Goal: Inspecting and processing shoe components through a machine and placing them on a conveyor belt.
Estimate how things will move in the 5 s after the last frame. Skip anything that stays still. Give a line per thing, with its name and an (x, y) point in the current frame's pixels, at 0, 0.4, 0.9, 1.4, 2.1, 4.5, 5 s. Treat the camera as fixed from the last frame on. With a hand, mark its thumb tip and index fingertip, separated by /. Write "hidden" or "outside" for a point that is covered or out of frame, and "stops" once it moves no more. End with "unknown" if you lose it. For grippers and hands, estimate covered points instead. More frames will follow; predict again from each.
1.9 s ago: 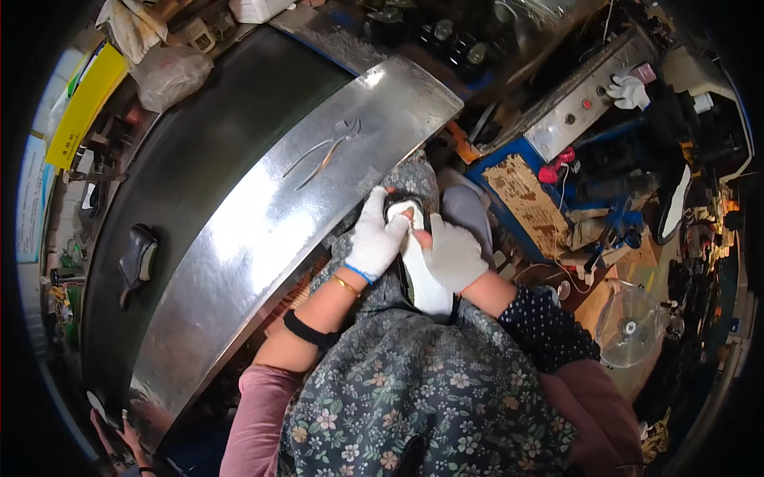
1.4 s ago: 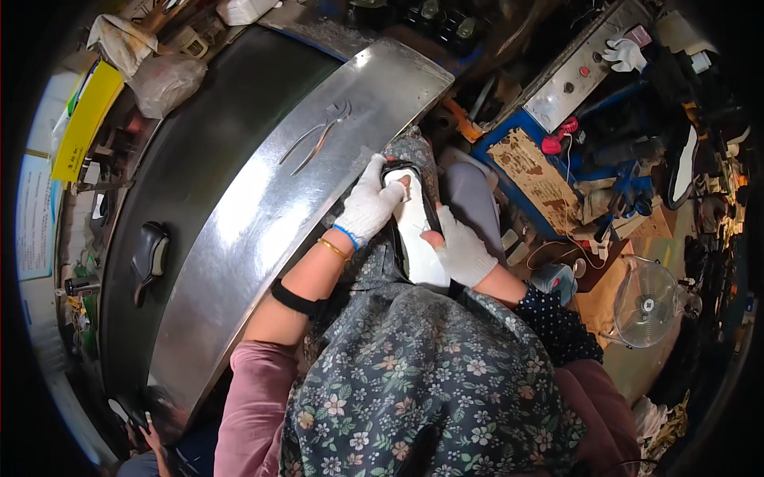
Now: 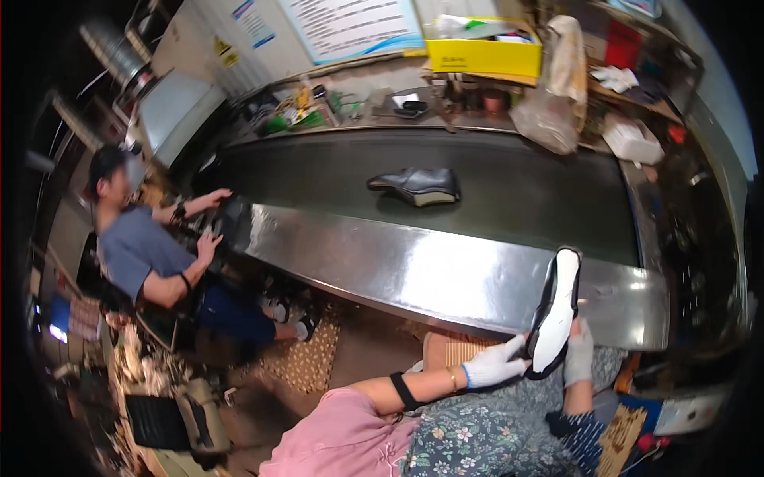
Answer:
black leather shoe with white insole: (555, 312) (521, 307) (528, 309) (525, 305) (532, 309) (575, 396) (622, 435)
left hand: (528, 361)/(528, 334) (465, 296)/(464, 283) (465, 294)/(459, 272) (465, 293)/(459, 271) (460, 290)/(455, 270) (590, 387)/(603, 351) (585, 468)/(621, 442)
right hand: (575, 322)/(571, 315) (546, 342)/(548, 332) (547, 341)/(549, 324) (526, 349)/(547, 318) (540, 346)/(551, 322) (611, 370)/(603, 352) (646, 422)/(624, 411)

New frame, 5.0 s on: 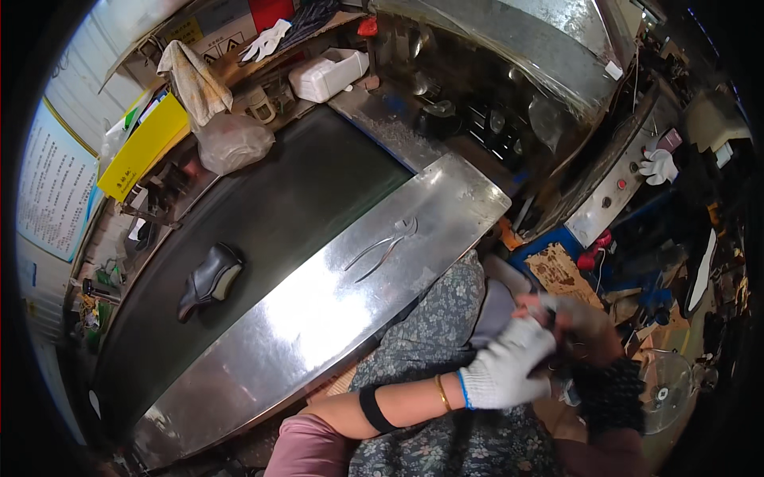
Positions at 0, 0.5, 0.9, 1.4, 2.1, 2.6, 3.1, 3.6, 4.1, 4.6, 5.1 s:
black leather shoe with white insole: (543, 328) (520, 251) (447, 112) (460, 126) stops
black leather shoe with white insole: (701, 272) (701, 272) (701, 272) (701, 272) (673, 266) (420, 394) (412, 116) (395, 88) stops
black leather shoe with white insole: (211, 280) (211, 280) (211, 280) (211, 280) (211, 280) (211, 280) (211, 280) (239, 264) (250, 248) (498, 305) (476, 324)
left hand: (536, 387)/(548, 336) (389, 290)/(385, 265) (390, 285)/(379, 263) (374, 282)/(369, 261) (467, 322)/(468, 300) (433, 385)/(435, 366) (326, 307)/(312, 286) (239, 289)/(221, 275) (240, 288)/(236, 298) (458, 351)/(458, 301) (472, 298)/(467, 259)
right hand: (555, 300)/(521, 307) (548, 279)/(542, 257) (444, 120)/(455, 114) (588, 285)/(594, 274) (646, 321)/(680, 295) (463, 389)/(444, 362) (406, 107)/(417, 100) (462, 353)/(461, 343) (483, 328)/(479, 323) (552, 257)/(537, 223) (498, 336)/(501, 318)

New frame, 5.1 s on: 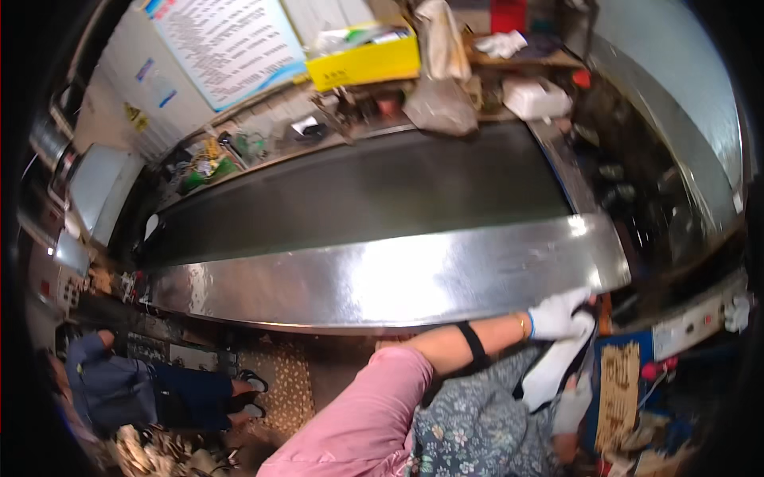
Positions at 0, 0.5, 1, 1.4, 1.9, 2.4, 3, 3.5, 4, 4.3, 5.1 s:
black leather shoe with white insole: (556, 361) (532, 369) (539, 350) (532, 341) (529, 345) (538, 359) (525, 356) (557, 406) (607, 344) (635, 228) (635, 228)
left hand: (581, 325)/(592, 294) (561, 333)/(565, 314) (563, 312)/(564, 309) (546, 321)/(541, 311) (567, 270)/(576, 297) (580, 309)/(580, 304) (569, 325)/(569, 299) (563, 398)/(584, 384) (519, 290)/(521, 271) (521, 287)/(524, 269) (506, 293)/(509, 272)
right hand: (572, 375)/(580, 364) (554, 361)/(552, 367) (546, 364)/(561, 352) (537, 344)/(557, 333) (528, 372)/(552, 357) (590, 307)/(577, 304) (568, 323)/(570, 303) (613, 399)/(588, 382) (635, 388)/(634, 369) (598, 272)/(604, 254) (515, 334)/(512, 328)

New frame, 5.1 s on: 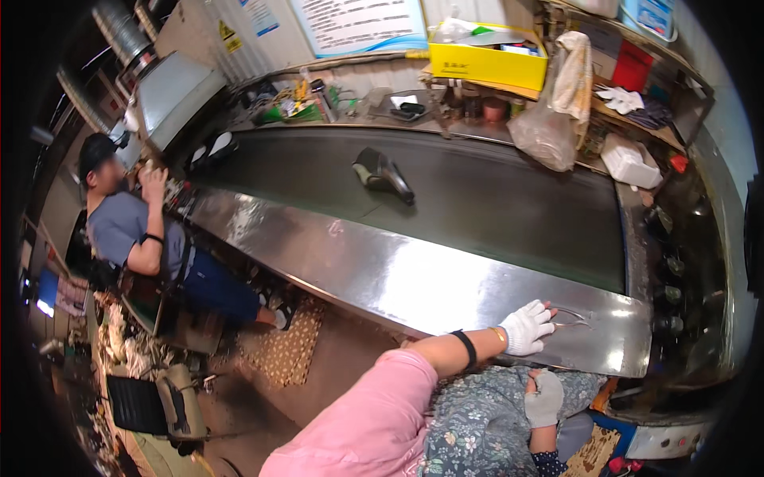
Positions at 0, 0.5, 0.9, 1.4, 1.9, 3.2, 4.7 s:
black leather shoe with white insole: (382, 174) (382, 174) (382, 174) (382, 174) (382, 174) (403, 175) (567, 462)
left hand: (540, 342)/(551, 324) (445, 307)/(447, 287) (448, 304)/(449, 285) (454, 302)/(455, 282) (455, 300)/(455, 280) (443, 202)/(418, 197) (576, 434)/(620, 389)
right hand: (530, 383)/(531, 377) (530, 380)/(532, 373) (533, 378)/(535, 371) (580, 401)/(592, 394) (581, 429)/(592, 422) (575, 398)/(586, 393) (582, 424)/(604, 407)

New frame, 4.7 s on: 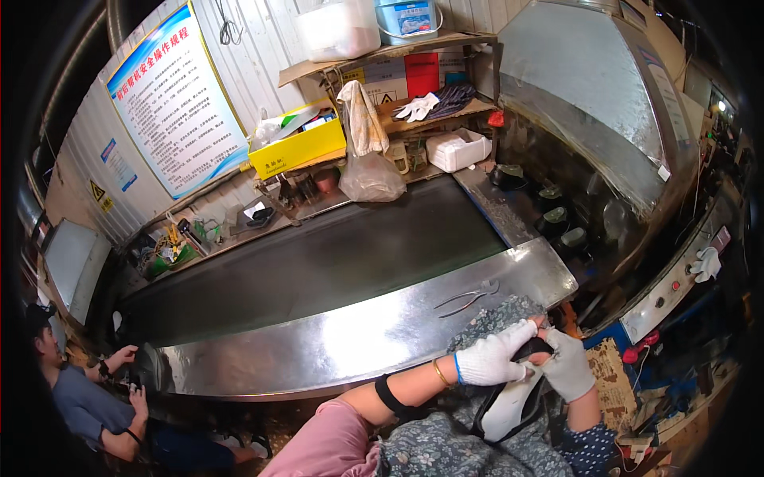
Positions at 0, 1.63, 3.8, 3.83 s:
left hand: (528, 371)/(536, 313) (515, 344)/(515, 329) (530, 345)/(534, 329) (531, 346)/(534, 330)
right hand: (528, 361)/(536, 336) (532, 368)/(525, 379) (549, 336)/(536, 326) (551, 334)/(537, 323)

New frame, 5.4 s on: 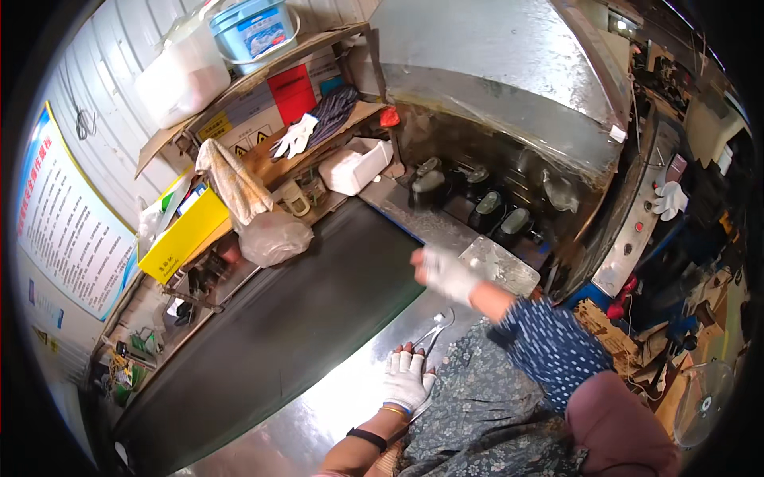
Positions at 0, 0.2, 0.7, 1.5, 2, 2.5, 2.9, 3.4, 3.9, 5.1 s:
left hand: (431, 371)/(418, 351) (432, 372)/(420, 351) (385, 421)/(369, 404) (303, 447)/(342, 469) (296, 458)/(337, 476) (320, 445)/(349, 463) (430, 446)/(440, 451) (228, 454)/outside unknown
right hand: (429, 275)/(429, 262) (456, 432)/(448, 425) (464, 420)/(458, 417) (462, 419)/(455, 415) (464, 418)/(457, 415) (466, 418)/(459, 414) (471, 354)/(469, 347) (472, 357)/(470, 351) stops

